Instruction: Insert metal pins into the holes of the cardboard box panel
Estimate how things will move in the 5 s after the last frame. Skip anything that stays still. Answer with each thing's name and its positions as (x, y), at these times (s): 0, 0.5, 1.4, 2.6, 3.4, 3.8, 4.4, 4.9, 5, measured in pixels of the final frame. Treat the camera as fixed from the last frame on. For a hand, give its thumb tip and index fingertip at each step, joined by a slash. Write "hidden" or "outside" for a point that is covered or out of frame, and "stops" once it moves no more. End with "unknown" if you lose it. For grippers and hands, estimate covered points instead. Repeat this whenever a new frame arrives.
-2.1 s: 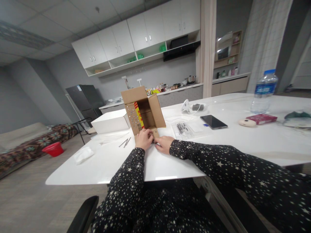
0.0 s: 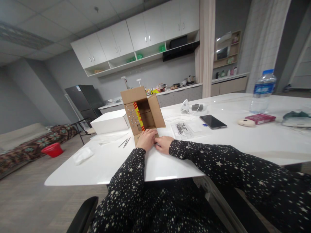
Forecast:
thin metal pin: hidden hidden hidden hidden hidden (154, 138) (154, 134) (148, 133) (148, 133)
left hand: (154, 136)/(158, 134) (155, 135)/(158, 134) (151, 132)/(152, 131) (148, 135)/(147, 133) (154, 140)/(156, 139) (153, 139)/(155, 140) (151, 134)/(152, 134) stops

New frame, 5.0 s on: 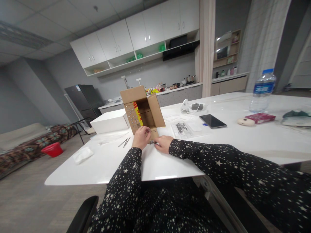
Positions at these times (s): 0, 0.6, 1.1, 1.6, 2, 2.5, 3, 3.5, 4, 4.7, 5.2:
thin metal pin: (147, 133) (147, 133) (142, 130) (138, 131) (138, 131) (137, 132) (137, 133) (138, 131) (138, 133) stops
left hand: (149, 132)/(150, 131) (149, 133)/(150, 133) (143, 132)/(143, 131) (139, 132)/(140, 132) (140, 132)/(140, 134) (139, 133)/(139, 134) (139, 133)/(139, 134) (140, 132)/(140, 133) (139, 134)/(140, 135) stops

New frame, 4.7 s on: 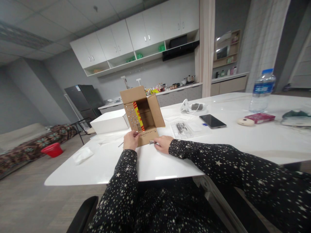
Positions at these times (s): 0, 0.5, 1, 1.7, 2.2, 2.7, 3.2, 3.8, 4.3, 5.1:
thin metal pin: hidden hidden hidden hidden hidden hidden hidden (152, 140) (151, 136) (147, 135)
left hand: (139, 134)/(139, 135) (138, 135)/(138, 135) (139, 135)/(140, 135) (139, 135)/(140, 134) (140, 135)/(140, 135) (150, 138)/(151, 138) (153, 142)/(154, 142) (152, 141)/(153, 141) (149, 135)/(149, 134) (147, 136)/(147, 135)

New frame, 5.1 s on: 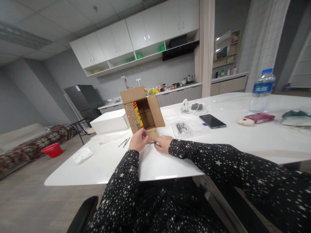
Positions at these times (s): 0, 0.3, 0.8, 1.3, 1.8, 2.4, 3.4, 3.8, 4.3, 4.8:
thin metal pin: (147, 135) (146, 136) (144, 134) (142, 133) (141, 133) hidden hidden hidden hidden hidden
left hand: (147, 136)/(147, 135) (147, 136)/(148, 136) (145, 135)/(145, 136) (141, 135)/(143, 135) (139, 136)/(141, 134) (139, 136)/(143, 134) (140, 135)/(142, 131) (143, 135)/(144, 133) (152, 140)/(153, 140) (152, 142)/(153, 142)

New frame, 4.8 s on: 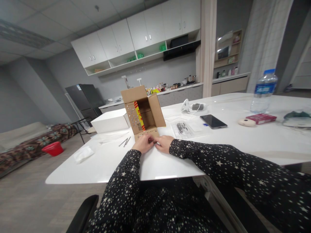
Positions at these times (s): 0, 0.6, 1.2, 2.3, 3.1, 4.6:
thin metal pin: hidden (152, 141) (151, 136) (141, 130) (143, 132) hidden
left hand: (153, 142)/(153, 142) (152, 142)/(152, 142) (149, 136)/(150, 135) (140, 131)/(142, 129) (143, 134)/(143, 132) (150, 142)/(151, 141)

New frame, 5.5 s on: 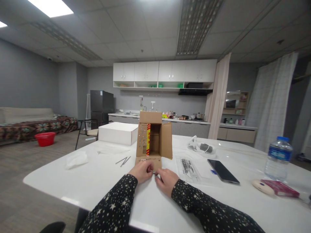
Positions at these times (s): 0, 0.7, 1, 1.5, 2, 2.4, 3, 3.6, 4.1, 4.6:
thin metal pin: (154, 173) (155, 166) (153, 164) (150, 160) (149, 156) (148, 155) (150, 158) (153, 161) (152, 164) (148, 156)
left hand: (150, 171)/(152, 171) (152, 165)/(154, 164) (151, 161)/(153, 159) (149, 157)/(151, 155) (149, 155)/(150, 154) (147, 154)/(148, 153) (149, 159)/(151, 158) (152, 164)/(154, 163) (153, 166)/(153, 169) (150, 156)/(149, 160)

